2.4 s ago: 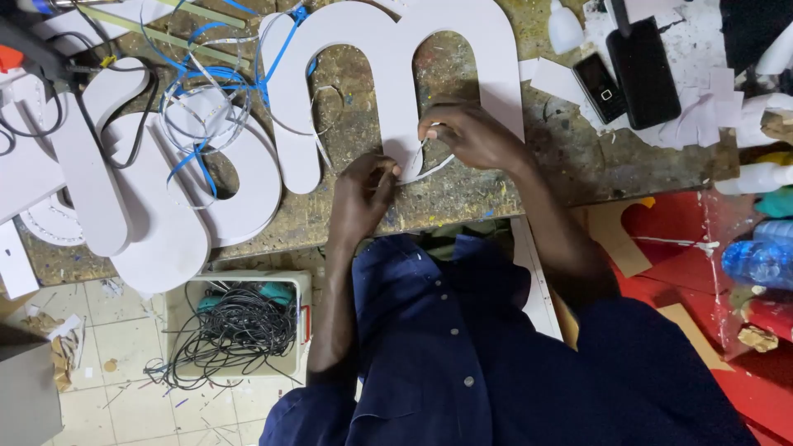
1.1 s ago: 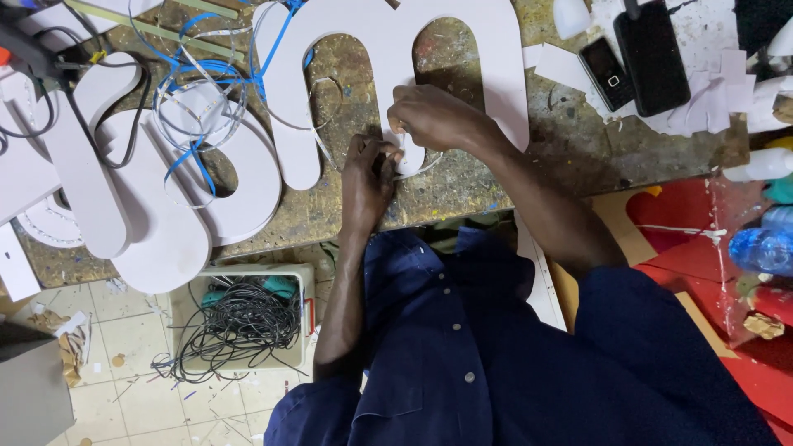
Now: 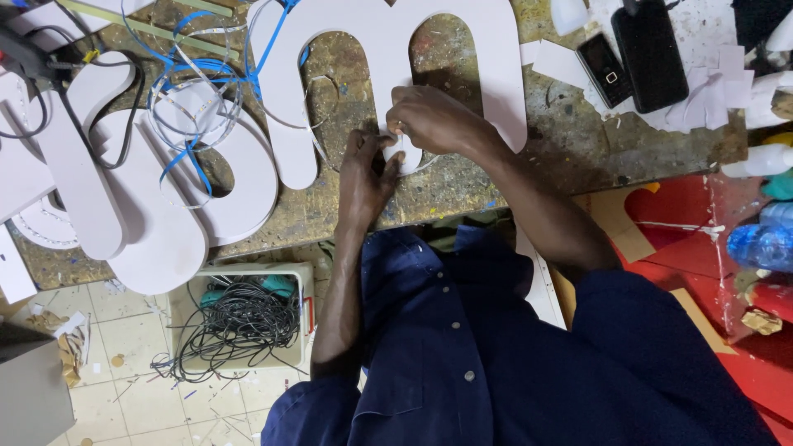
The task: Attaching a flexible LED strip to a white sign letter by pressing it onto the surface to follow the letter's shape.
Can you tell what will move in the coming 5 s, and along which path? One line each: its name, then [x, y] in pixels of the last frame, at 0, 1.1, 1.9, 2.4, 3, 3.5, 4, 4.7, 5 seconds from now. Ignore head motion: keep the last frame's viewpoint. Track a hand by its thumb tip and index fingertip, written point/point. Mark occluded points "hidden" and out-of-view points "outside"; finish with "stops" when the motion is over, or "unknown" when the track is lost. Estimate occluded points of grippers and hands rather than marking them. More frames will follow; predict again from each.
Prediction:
flexible LED strip with blue backing: [400, 142] [405, 138] [412, 144] [398, 106] [397, 110] [393, 101] [397, 85] [389, 57] [388, 44]
left hand: [401, 154]/[392, 145] [400, 160]/[403, 143] [407, 172]/[403, 149] [409, 168]/[405, 145] [410, 174]/[404, 143] [407, 171]/[405, 142] [399, 118]/[394, 89] [387, 75]/[388, 54] [388, 73]/[387, 64]
right hand: [406, 129]/[399, 130] [407, 133]/[404, 122] [424, 148]/[407, 130] [402, 74]/[390, 82] [392, 72]/[395, 74] [392, 69]/[389, 59] [386, 61]/[385, 61] [381, 33]/[380, 33] [380, 33]/[379, 22]

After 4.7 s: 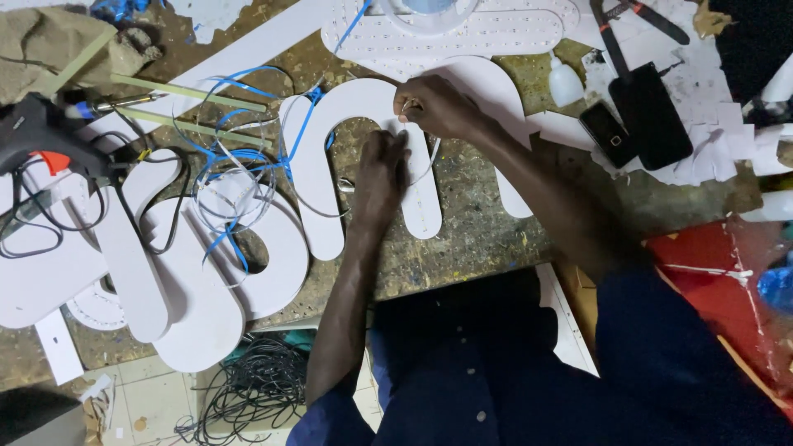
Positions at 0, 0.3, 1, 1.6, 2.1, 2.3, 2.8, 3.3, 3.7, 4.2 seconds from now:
flexible LED strip with blue backing: [408, 136] [406, 124] [411, 115] [416, 110] [414, 120] [415, 120] [413, 121] [416, 126] stops
left hand: [408, 152]/[407, 135] [407, 148]/[405, 140] [405, 114]/[408, 115] [408, 119]/[405, 115] [408, 113]/[411, 110] [408, 108]/[408, 101] [419, 110]/[416, 111] [415, 112]/[417, 111] [409, 110]/[408, 108] [404, 107]/[405, 109]
right hand: [399, 116]/[398, 116] [398, 116]/[397, 108] [420, 110]/[411, 114] [435, 117]/[419, 106] [414, 138]/[410, 128] [413, 139]/[413, 121] [411, 136]/[411, 124] [412, 146]/[408, 131] [419, 156]/[412, 145] [423, 164]/[415, 143]

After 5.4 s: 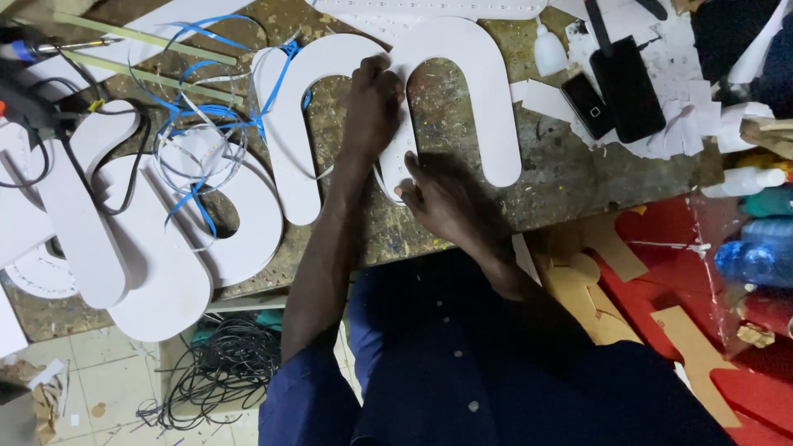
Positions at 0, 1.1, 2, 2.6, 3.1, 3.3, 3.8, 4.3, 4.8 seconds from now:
flexible LED strip with blue backing: [406, 130] [418, 191] [415, 202] [410, 203] [404, 203] [402, 200] [398, 202] [396, 198] [385, 187]
left hand: [393, 104]/[397, 96] [424, 210]/[417, 197] [416, 208]/[406, 219] [410, 206]/[398, 216] [402, 204]/[397, 206] [398, 219]/[394, 214] [398, 200]/[394, 198] [398, 199]/[394, 202] [378, 190]/[385, 182]
right hand: [401, 191]/[405, 156] [436, 202]/[415, 172] [439, 211]/[421, 203] [416, 198]/[416, 194] [414, 196]/[411, 204] [413, 196]/[406, 197] [410, 209]/[412, 204] [410, 193]/[406, 200] [385, 200]/[393, 171]

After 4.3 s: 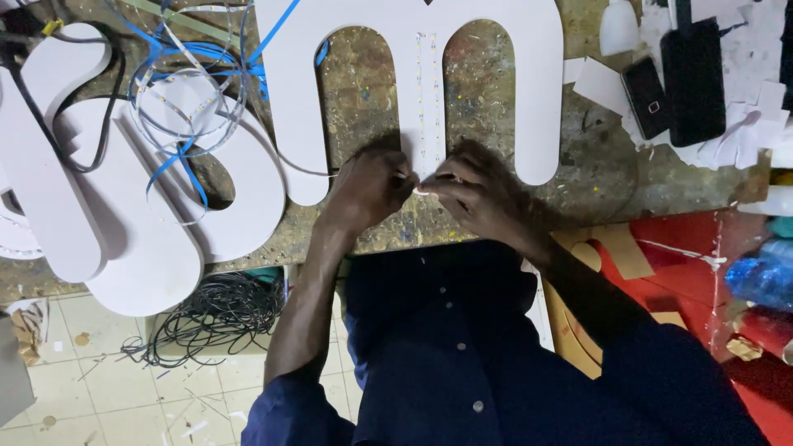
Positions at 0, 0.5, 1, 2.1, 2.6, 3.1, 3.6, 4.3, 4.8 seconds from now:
white sign letter m: [420, 81] [418, 74] [434, 111] [436, 114] [436, 114] [436, 114] [427, 112] [458, 132] [458, 133]
flexible LED strip with blue backing: [416, 187] [404, 172] [473, 184] [471, 179] [444, 147] [423, 129] [400, 107] [424, 102] [422, 101]
left hand: [417, 186]/[411, 187] [396, 173]/[403, 163] [455, 181]/[453, 176] [451, 165]/[450, 163] [399, 98]/[395, 103] [392, 97]/[396, 102] [377, 89]/[394, 97] [415, 86]/[409, 86] [410, 96]/[402, 97]
right hand: [436, 187]/[430, 194] [403, 186]/[417, 156] [479, 206]/[483, 194] [491, 201]/[485, 196] [483, 197]/[486, 202] [449, 186]/[451, 151] [418, 146]/[410, 109] [442, 148]/[442, 110] [437, 142]/[436, 99]

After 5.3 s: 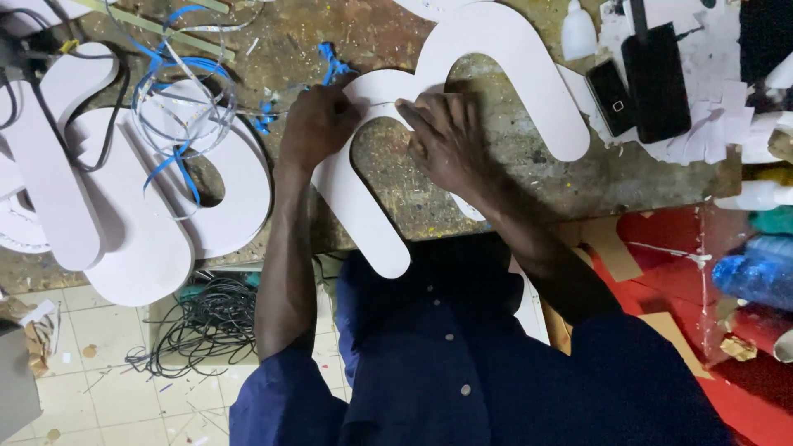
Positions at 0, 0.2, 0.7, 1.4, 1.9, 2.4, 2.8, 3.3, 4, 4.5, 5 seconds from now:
white sign letter m: [431, 130] [431, 130] [431, 130] [516, 80] [450, 122] [455, 131] stops
flexible LED strip with blue backing: [378, 104] [374, 105] [369, 106] [350, 65] [370, 83] [375, 101] [375, 97] [366, 102] [362, 106] [362, 108] [360, 118]
left hand: [356, 108]/[337, 130] [357, 118]/[352, 121] [357, 114]/[346, 125] [231, 83]/[215, 122] [350, 108]/[342, 75] [347, 128]/[350, 113] [347, 106]/[347, 104] [352, 122]/[346, 108] [347, 126]/[348, 117] [350, 125]/[349, 118] [361, 130]/[356, 124]
right hand: [414, 140]/[401, 103] [418, 139]/[397, 109] [406, 136]/[388, 104] [487, 65]/[484, 36] [426, 115]/[408, 93] [428, 125]/[409, 100] [427, 129]/[408, 100] [416, 129]/[390, 109] [408, 115]/[378, 100] [411, 117]/[376, 103] [417, 122]/[368, 112]

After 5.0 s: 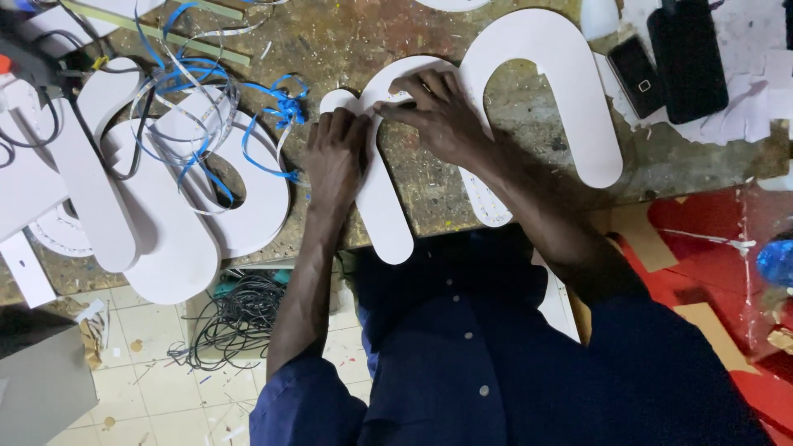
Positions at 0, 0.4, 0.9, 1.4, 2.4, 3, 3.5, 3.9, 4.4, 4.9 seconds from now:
white sign letter m: [467, 121] [467, 121] [467, 121] [460, 144] [453, 156] [445, 173] [441, 172] [441, 172] [441, 172] [467, 158]
flexible LED strip with blue backing: [370, 113] [367, 124] [365, 123] [400, 59] [403, 62] [411, 71] [385, 74] [380, 82] [374, 85] [369, 61]
left hand: [371, 125]/[367, 119] [361, 166]/[364, 133] [359, 162]/[365, 136] [390, 92]/[383, 70] [382, 95]/[389, 65] [372, 98]/[384, 76] [348, 97]/[357, 76] [351, 100]/[352, 93] [354, 110]/[352, 102] [282, 88]/[277, 54]
right hand: [428, 114]/[378, 107] [421, 104]/[370, 109] [394, 114]/[361, 99] [437, 72]/[436, 44] [446, 79]/[426, 56] [455, 109]/[445, 70] [460, 105]/[428, 71] [455, 105]/[416, 67] [427, 90]/[404, 73] [503, 81]/[478, 47]

